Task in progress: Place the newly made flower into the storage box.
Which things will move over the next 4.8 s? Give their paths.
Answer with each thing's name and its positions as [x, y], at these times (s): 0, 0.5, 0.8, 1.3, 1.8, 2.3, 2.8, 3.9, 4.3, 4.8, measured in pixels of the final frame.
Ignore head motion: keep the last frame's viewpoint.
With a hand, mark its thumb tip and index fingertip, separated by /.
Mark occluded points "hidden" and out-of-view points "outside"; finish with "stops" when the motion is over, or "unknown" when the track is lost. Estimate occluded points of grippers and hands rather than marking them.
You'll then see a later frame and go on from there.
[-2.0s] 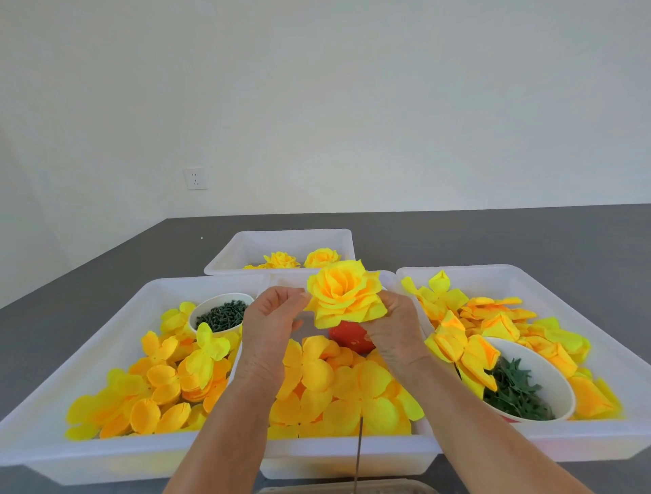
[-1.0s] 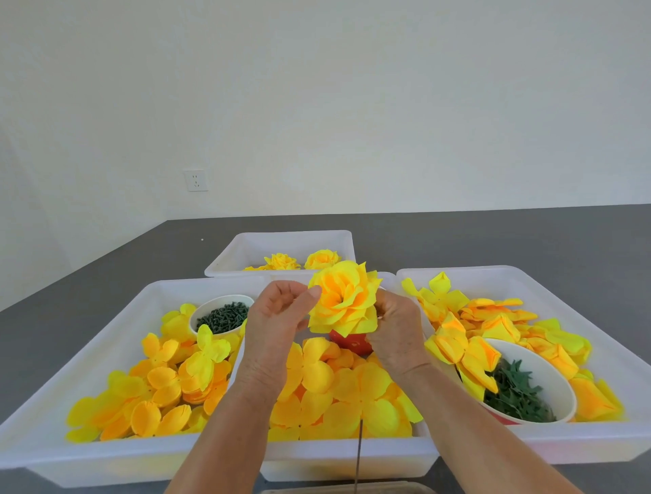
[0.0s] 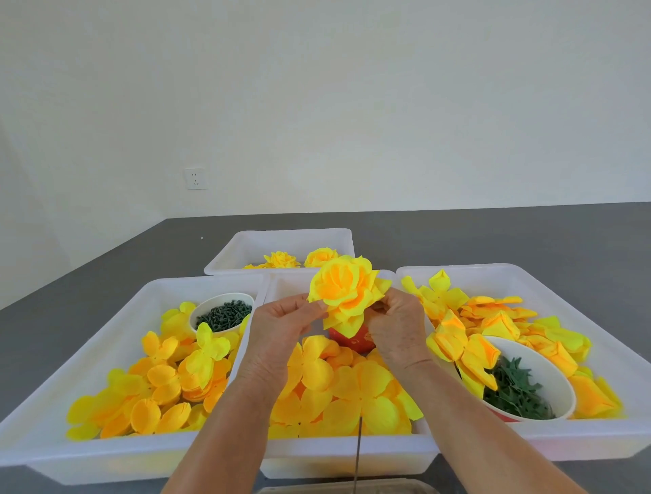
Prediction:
yellow fabric rose: [347, 292] [347, 292] [347, 292] [346, 292] [342, 290] [337, 289] [340, 288] [332, 298] [328, 304] [327, 235]
left hand: [324, 301]/[327, 311] [325, 296]/[329, 307] [336, 306]/[335, 311] [332, 315]/[333, 317] [330, 309]/[330, 311] [317, 302]/[325, 303] [297, 297]/[306, 291] [288, 276]/[315, 286] [312, 293]/[318, 289] [289, 307]/[304, 311]
right hand: [357, 297]/[354, 300] [357, 299]/[356, 305] [351, 296]/[350, 299] [348, 299]/[352, 304] [341, 302]/[342, 307] [336, 303]/[336, 301] [337, 299]/[334, 295] [333, 307]/[329, 302] [333, 313]/[325, 314] [335, 255]/[332, 254]

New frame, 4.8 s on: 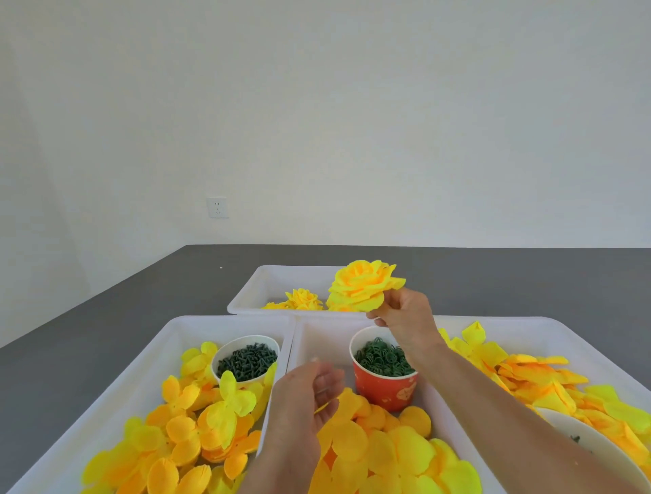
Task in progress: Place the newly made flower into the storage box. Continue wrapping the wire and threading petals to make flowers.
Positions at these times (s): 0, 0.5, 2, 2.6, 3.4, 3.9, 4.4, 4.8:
yellow fabric rose: [363, 285] [330, 282] [335, 299] stops
left hand: [321, 362]/[337, 368] [328, 373]/[343, 377] [343, 367]/[360, 378] [327, 392]/[346, 404] [330, 441]/[349, 462] [187, 388]/[192, 396] [213, 443]/[195, 408] [168, 413]/[177, 404]
right hand: [368, 305]/[368, 306] [338, 292]/[335, 292] [380, 363]/[387, 373] [407, 423]/[401, 429] [408, 455]/[400, 466] [332, 394]/[326, 405] [238, 390]/[232, 398] [230, 380]/[225, 388]

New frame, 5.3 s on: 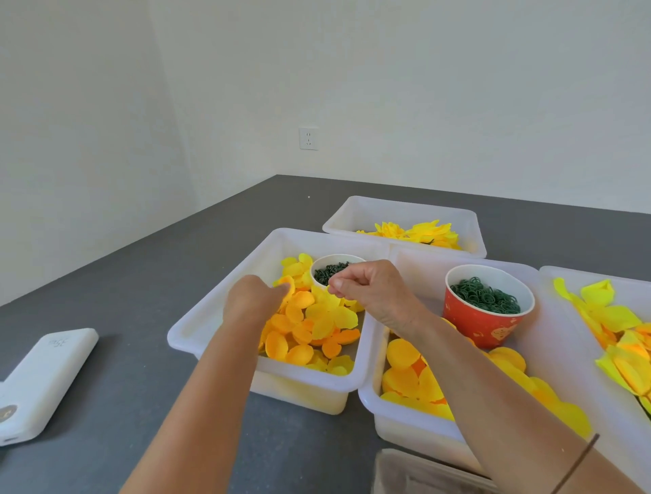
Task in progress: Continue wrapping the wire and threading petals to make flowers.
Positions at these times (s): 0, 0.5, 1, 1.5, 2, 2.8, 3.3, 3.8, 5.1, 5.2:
small yellow four-lobed petal piece: hidden hidden [327, 260] [329, 276] [342, 296] [343, 285] [340, 279] [343, 301] [328, 270] [326, 268]
left hand: [283, 286]/[268, 302] [279, 296]/[268, 292] [317, 260]/[317, 270] [325, 262]/[329, 274] [338, 273]/[334, 282] [342, 270]/[345, 282] [341, 268]/[340, 277] [341, 282]/[329, 287] [325, 257]/[326, 270] [320, 253]/[324, 264]
right hand: [335, 281]/[328, 284] [338, 279]/[331, 280] [335, 268]/[341, 257] [343, 269]/[337, 264] [338, 268]/[340, 275] [346, 267]/[345, 286] [344, 262]/[345, 277] [346, 274]/[343, 273] [348, 255]/[343, 272] [342, 268]/[346, 277]

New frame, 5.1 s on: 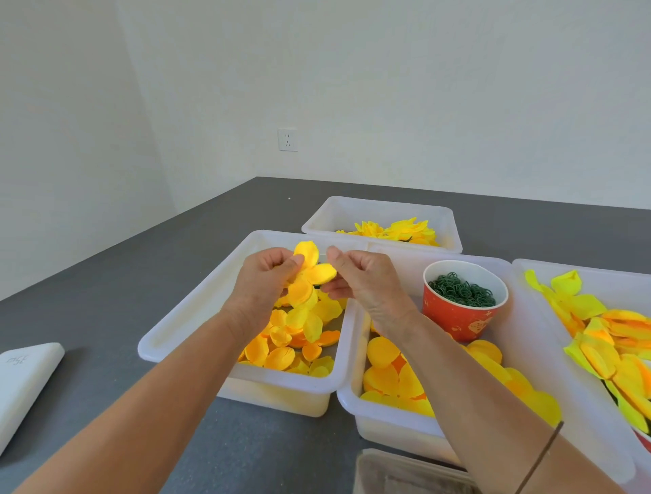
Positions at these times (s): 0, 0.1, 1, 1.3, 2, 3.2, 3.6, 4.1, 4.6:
small yellow four-lobed petal piece: [305, 271] [303, 269] [312, 297] [310, 297] [298, 269] [310, 297] [321, 291] [321, 296] [293, 281]
left hand: [302, 258]/[303, 271] [296, 254]/[300, 265] [322, 281]/[327, 280] [325, 277]/[322, 278] [295, 248]/[296, 252] [319, 269]/[311, 276] [313, 262]/[328, 266] [317, 271]/[327, 283] [273, 282]/[271, 283]
right hand: [324, 255]/[320, 272] [319, 268]/[323, 277] [324, 274]/[322, 280] [316, 274]/[327, 292] [316, 272]/[319, 278] [321, 269]/[326, 286] [329, 264]/[335, 277] [323, 270]/[326, 275] [319, 261]/[319, 266]

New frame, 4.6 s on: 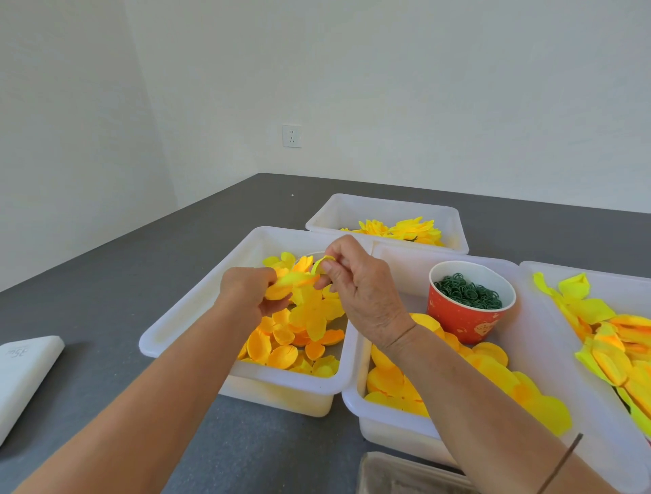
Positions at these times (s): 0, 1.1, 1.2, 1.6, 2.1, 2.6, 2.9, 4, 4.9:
small yellow four-lobed petal piece: [297, 278] [319, 292] [317, 296] hidden hidden hidden hidden hidden hidden
rounded orange-yellow four-lobed petal piece: hidden hidden hidden [408, 341] [408, 344] [422, 280] [430, 288] [421, 308] [391, 276]
rounded lemon-yellow four-lobed petal piece: hidden hidden hidden hidden hidden [421, 280] [429, 287] [426, 302] [437, 294]
left hand: [276, 280]/[275, 280] [318, 282]/[319, 267] [317, 287]/[315, 270] [300, 304]/[306, 293] [361, 264]/[368, 263] [417, 284]/[396, 274] [420, 295]/[418, 307] [422, 266]/[400, 298] [377, 275]/[371, 277]
right hand: [325, 259]/[325, 264] [332, 266]/[336, 267] [351, 256]/[351, 257] [434, 295]/[433, 300] [416, 349]/[437, 357] [434, 287]/[432, 298] [431, 297]/[430, 295] [428, 293]/[439, 301] [444, 277]/[455, 279]

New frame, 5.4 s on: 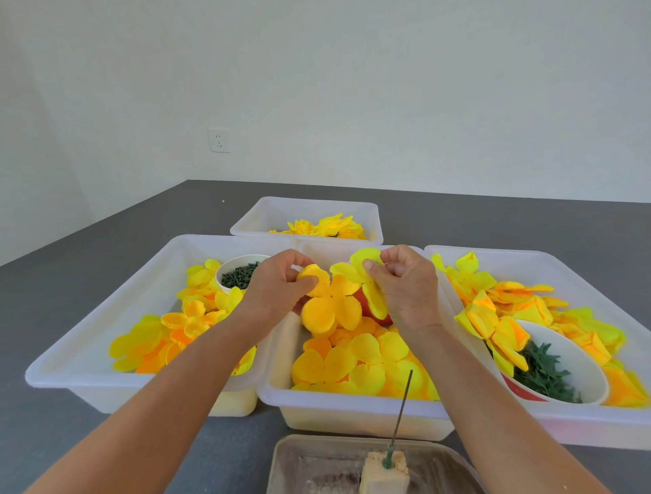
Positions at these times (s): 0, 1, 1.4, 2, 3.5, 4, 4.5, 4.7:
rounded orange-yellow four-lobed petal piece: [329, 298] [332, 330] hidden hidden hidden hidden hidden hidden
large pointed yellow petal piece: [493, 330] [493, 330] [493, 330] [495, 315] [497, 269] [472, 260] [477, 262] [477, 261]
left hand: [313, 279]/[315, 270] [330, 275]/[329, 265] [399, 268]/[403, 269] [462, 319]/[462, 310] [476, 274]/[468, 227] [456, 250]/[460, 243] [451, 247]/[445, 254] [459, 254]/[447, 259]
right hand: [364, 260]/[375, 260] [377, 288]/[374, 277] [495, 311]/[478, 275] [495, 314]/[489, 293] [507, 266]/[509, 266] [491, 233]/[478, 240] [485, 241]/[497, 245] [483, 243]/[492, 256]

